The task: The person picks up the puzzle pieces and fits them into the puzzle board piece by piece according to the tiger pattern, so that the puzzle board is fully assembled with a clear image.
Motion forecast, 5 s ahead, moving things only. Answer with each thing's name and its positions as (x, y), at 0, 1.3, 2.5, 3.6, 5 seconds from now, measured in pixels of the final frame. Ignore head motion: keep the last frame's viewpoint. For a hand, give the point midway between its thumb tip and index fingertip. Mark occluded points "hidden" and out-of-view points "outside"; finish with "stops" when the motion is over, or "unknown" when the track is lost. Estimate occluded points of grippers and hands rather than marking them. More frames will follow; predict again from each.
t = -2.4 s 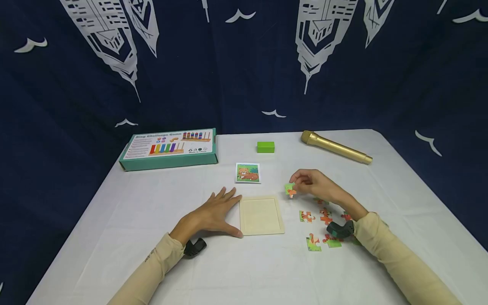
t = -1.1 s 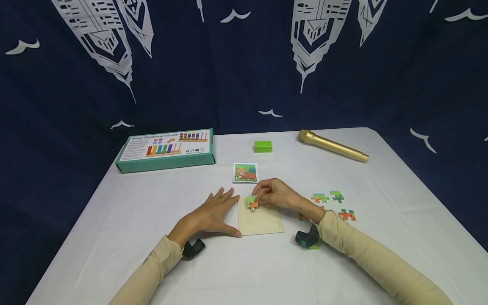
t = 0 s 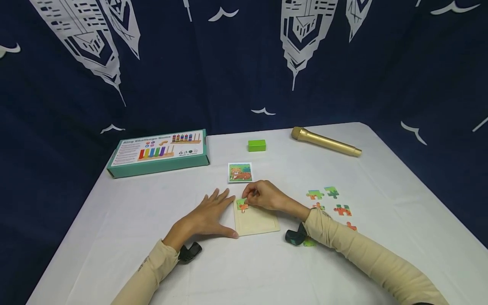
right hand: (250, 201) (250, 202) (292, 185) (315, 190) (318, 195)

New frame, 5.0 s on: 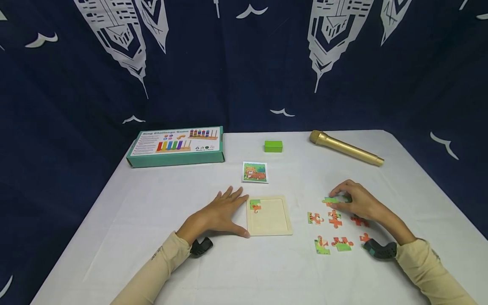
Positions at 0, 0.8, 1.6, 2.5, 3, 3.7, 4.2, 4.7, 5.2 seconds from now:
green and orange edge puzzle piece: (332, 201) (330, 200) (311, 191) (277, 196) (268, 202) stops
right hand: (336, 202) (338, 199) (319, 189) (288, 194) (279, 200) (275, 202) (276, 203) (275, 201) (302, 189)

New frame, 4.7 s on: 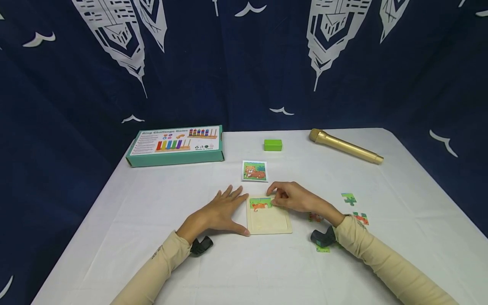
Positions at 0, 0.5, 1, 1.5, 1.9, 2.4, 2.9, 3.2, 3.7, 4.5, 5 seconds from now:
green and teal corner puzzle piece: (348, 198) (348, 198) (348, 198) (348, 198) (349, 197) (351, 196) (344, 192) (337, 188) (326, 185) (305, 183) (297, 185)
right hand: (275, 200) (302, 187) (345, 187) (357, 197) (357, 198) (360, 194) (352, 189) (345, 187) (336, 185) (316, 183) (308, 186)

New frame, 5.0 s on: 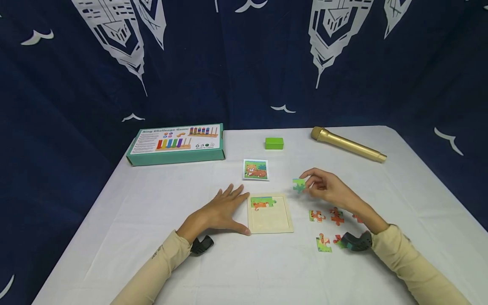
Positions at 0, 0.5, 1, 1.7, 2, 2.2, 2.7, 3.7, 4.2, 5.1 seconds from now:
green and teal corner puzzle piece: (299, 185) (293, 187) (291, 190) (284, 195) (283, 196) (281, 197) (280, 201) stops
right hand: (310, 185) (304, 188) (303, 190) (294, 194) (292, 195) (291, 196) (288, 201) stops

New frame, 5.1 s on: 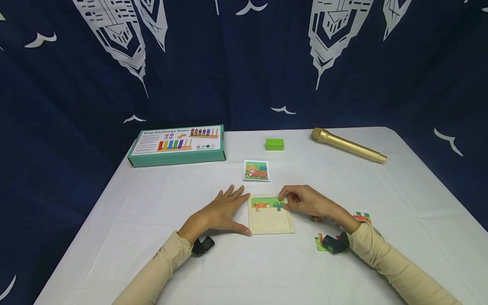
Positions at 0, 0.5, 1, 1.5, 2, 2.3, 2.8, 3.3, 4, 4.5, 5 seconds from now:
puzzle piece with tiger face: (317, 219) (317, 219) (317, 219) (317, 219) (317, 219) (317, 219) (316, 216) (317, 215) (306, 208) (280, 213) (282, 213)
right hand: (287, 205) (288, 204) (309, 196) (332, 198) (334, 202) (330, 208) (326, 216) (324, 218) (312, 210) (286, 216) (287, 214)

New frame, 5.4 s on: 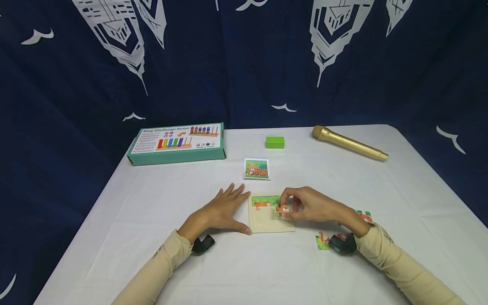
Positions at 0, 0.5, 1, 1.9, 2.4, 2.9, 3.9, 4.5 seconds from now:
puzzle piece with tiger face: (282, 210) (282, 209) (280, 209) (271, 207) (263, 207) (260, 209) stops
right hand: (288, 212) (288, 210) (286, 210) (276, 208) (271, 209) (267, 211) stops

